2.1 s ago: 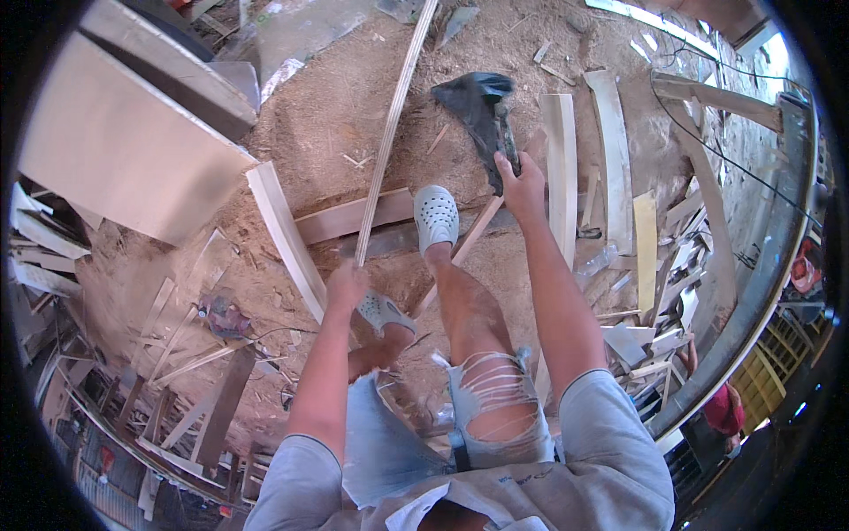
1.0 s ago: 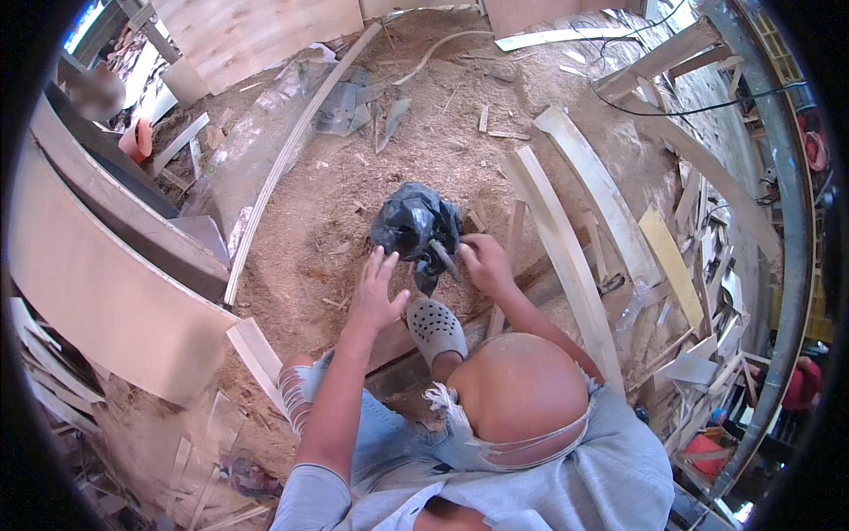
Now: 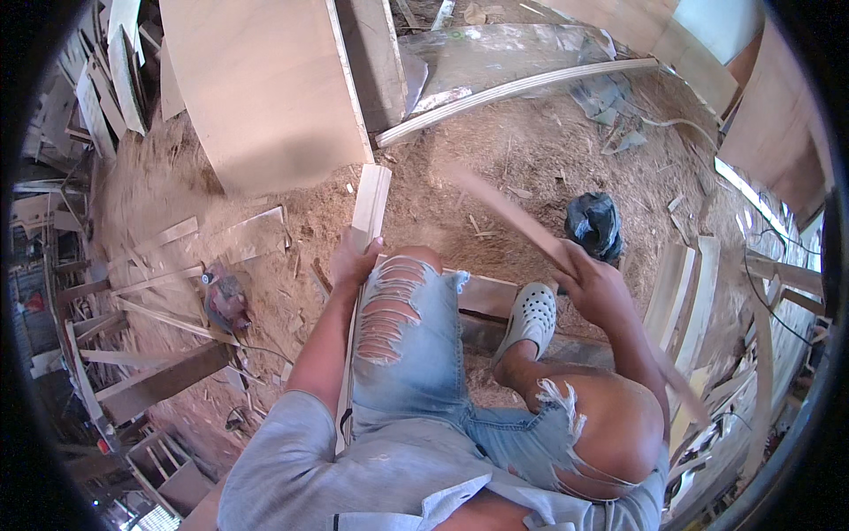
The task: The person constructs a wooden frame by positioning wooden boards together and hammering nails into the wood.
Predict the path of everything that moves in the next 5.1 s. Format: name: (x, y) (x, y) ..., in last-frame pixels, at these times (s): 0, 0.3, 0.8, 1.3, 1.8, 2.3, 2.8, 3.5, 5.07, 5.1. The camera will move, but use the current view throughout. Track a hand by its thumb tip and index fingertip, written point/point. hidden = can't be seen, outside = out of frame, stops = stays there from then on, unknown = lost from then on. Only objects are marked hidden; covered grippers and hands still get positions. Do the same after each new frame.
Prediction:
thin pinkish wooden slat: (584, 272) (525, 268) (508, 271) (519, 266) stops
narrow brown wooden strip: hidden hidden hidden (335, 282) (338, 292) (284, 267) (464, 299) (466, 295) (420, 292) (422, 293)
pale grooved wooden frame beam: (358, 272) (359, 283) (349, 296) (331, 321) (331, 321) (331, 321) (331, 321) (357, 284) (349, 273) (350, 271)
left hand: (379, 239)/(353, 234) (338, 228)/(348, 226) (352, 283)/(345, 276) (340, 293)/(330, 297) (333, 296)/(323, 298) (276, 275)/(271, 267) (352, 301)/(323, 284) (369, 305)/(340, 291) (353, 300)/(326, 285) (355, 302)/(328, 287)
right hand: (559, 277)/(567, 244) (480, 268)/(476, 240) (504, 276)/(500, 235) (565, 279)/(563, 270) (423, 319)/(419, 312) (354, 266)/(344, 246) (505, 318)/(512, 306) (506, 308)/(503, 297) (447, 305)/(435, 286) (449, 312)/(437, 294)

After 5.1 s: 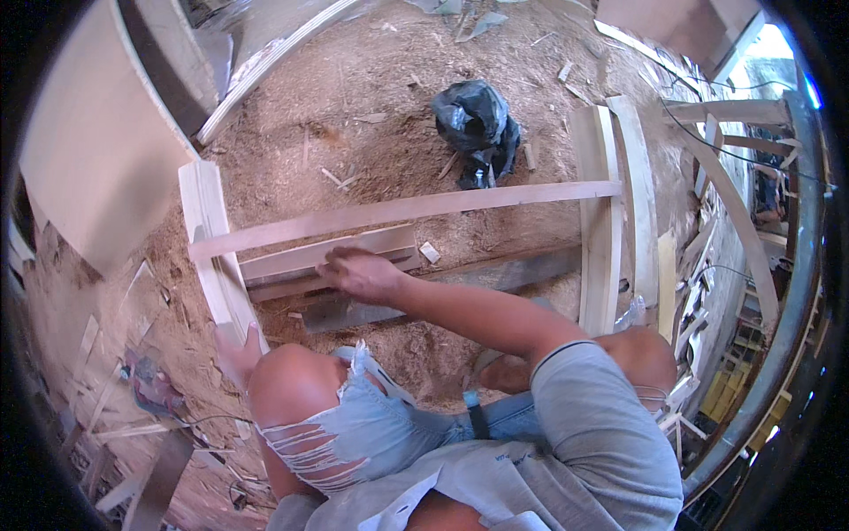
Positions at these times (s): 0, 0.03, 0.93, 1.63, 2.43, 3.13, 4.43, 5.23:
thin pinkish wooden slat: (411, 207) (411, 207) (436, 224) (389, 229) (414, 199) (416, 203) (407, 211) (421, 232)
pale grooved wooden frame beam: (228, 299) (228, 295) (220, 288) (237, 295) (241, 303) (235, 350) (243, 338) (243, 338)
left hand: (249, 325)/(217, 323) (252, 326)/(220, 324) (252, 325)/(224, 327) (263, 322)/(231, 324) (261, 311)/(224, 315) (227, 322)/(210, 311) (215, 255)/(186, 248) (212, 265)/(192, 253)
right hand: (343, 283)/(321, 268) (349, 291)/(327, 277) (476, 222)/(482, 205) (423, 229)/(437, 213) (411, 221)/(438, 197) (403, 223)/(425, 197) (396, 229)/(420, 206) (489, 145)/(477, 135)

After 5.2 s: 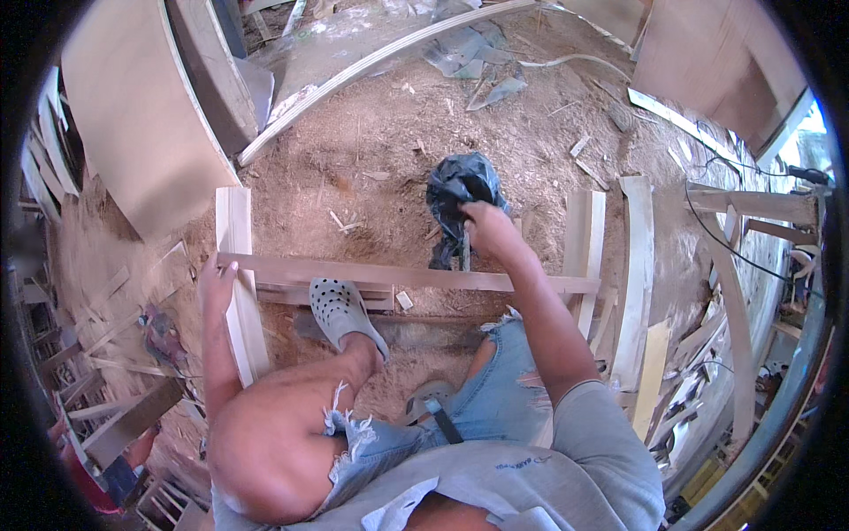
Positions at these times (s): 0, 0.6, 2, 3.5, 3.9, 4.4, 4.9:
black plastic bag: (463, 196) (471, 186) (496, 192) stops
thin pinkish wooden slat: (411, 277) (412, 276) (368, 272) (400, 256) stops
pale grooved wooden frame beam: (244, 319) (244, 319) (244, 319) (250, 327) (254, 335) (248, 312) (245, 313)
small nails: hidden hidden hidden (525, 212) (530, 213) (538, 225) hidden
left hand: (233, 265)/(220, 250) (237, 265)/(219, 249) (344, 290)/(339, 263) (263, 345)/(245, 325) (262, 359)/(237, 342) (264, 345)/(234, 330) (260, 347)/(231, 330)
right hand: (468, 220)/(462, 209) (472, 193)/(470, 188) (468, 180)/(479, 176) (529, 217)/(533, 215) (528, 214)/(531, 213) (539, 219)/(545, 218) (382, 285)/(381, 277)

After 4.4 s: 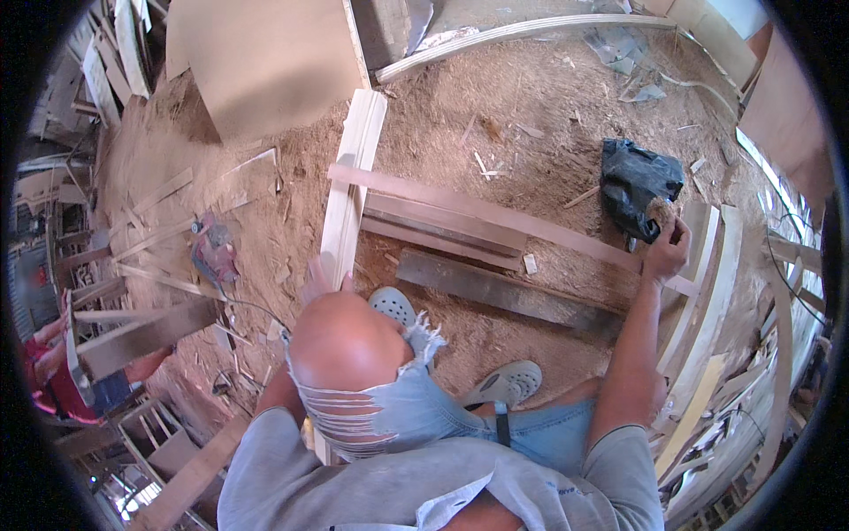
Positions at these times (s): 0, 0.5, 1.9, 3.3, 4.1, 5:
long layered plywood strip: (524, 28) (524, 28) (543, 26) (506, 101) (488, 124) (456, 168)
pale grooved wooden frame beam: (338, 239) (335, 241) (345, 240) (345, 240) (328, 224) (344, 233)
small nails: (667, 220) hidden (534, 280) hidden hidden hidden
left hand: (345, 281)/(313, 256) (341, 282)/(310, 255) (412, 73)/(408, 52) (324, 130)/(307, 118) (338, 260)/(325, 241) (350, 262)/(334, 244)
right hand: (671, 215)/(673, 217) (544, 233)/(545, 224) (546, 278)/(534, 276) (548, 116)/(556, 110) (536, 149)/(539, 135) (498, 173)/(499, 160)

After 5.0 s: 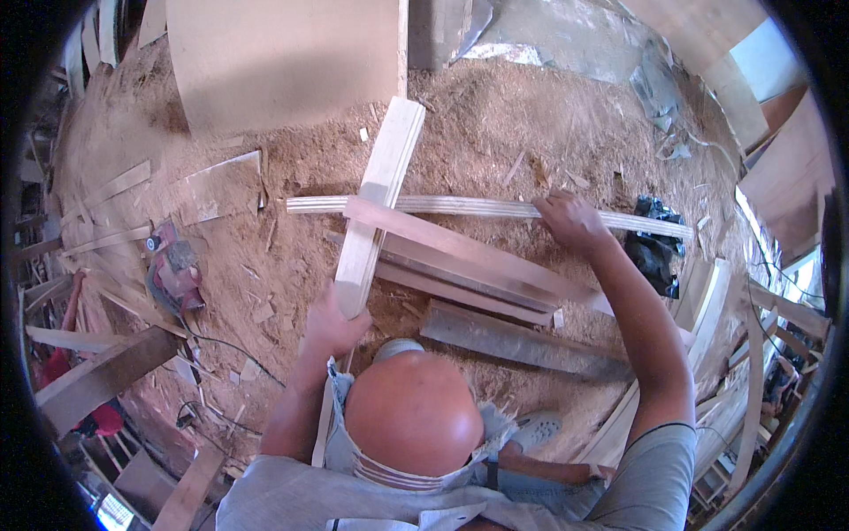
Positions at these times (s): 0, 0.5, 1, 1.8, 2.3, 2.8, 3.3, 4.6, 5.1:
long layered plywood strip: (497, 207) (493, 203) (442, 187) (447, 193) (475, 176) stops
pale grooved wooden frame beam: (356, 272) (355, 266) (354, 274) (343, 260) (353, 255) outside stops
small nails: hidden hidden hidden hidden hidden (468, 306) (466, 304) (431, 263) (495, 255)
left hand: (364, 310)/(340, 283) (364, 308)/(337, 275) (363, 315)/(334, 278) (352, 306)/(333, 280) (355, 289)/(336, 260) (480, 330)/(491, 303) (462, 313)/(467, 311) (437, 264)/(438, 255) (490, 260)/(500, 249)
right hand: (541, 218)/(542, 204) (528, 214)/(515, 196) (460, 200)/(459, 185) (540, 210)/(553, 195) (671, 285)/(676, 280) (481, 313)/(479, 307) (471, 312)/(470, 306) (538, 317)/(537, 302) (620, 386)/(623, 380)

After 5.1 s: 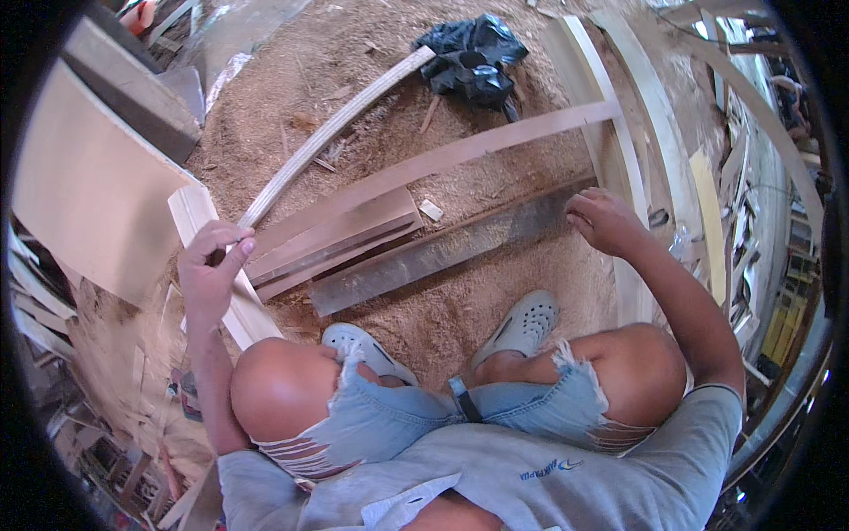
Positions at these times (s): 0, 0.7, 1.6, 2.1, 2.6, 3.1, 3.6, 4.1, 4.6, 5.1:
pale wooden frame beam: (624, 199) (618, 226) (594, 252) (618, 312) stops
small nails: (248, 239) (429, 118) (410, 129) hidden hidden hidden hidden hidden hidden hidden
left hand: (248, 245)/(248, 232) (443, 117)/(432, 119) (418, 127)/(411, 132) (405, 91)/(391, 90) (421, 76)/(408, 69) (534, 125)/(525, 109) (628, 295)/(628, 283) (573, 187)/(571, 182) (337, 238)/(332, 230) (234, 355)/(230, 350)
right hand: (573, 224)/(572, 216) (607, 210)/(627, 210) (608, 211)/(626, 207) (618, 271)/(631, 264) (604, 418)/(608, 413) (579, 425)/(579, 421) (572, 447)/(569, 443) (579, 430)/(576, 426) (614, 450)/(617, 445) (577, 349)/(575, 326)

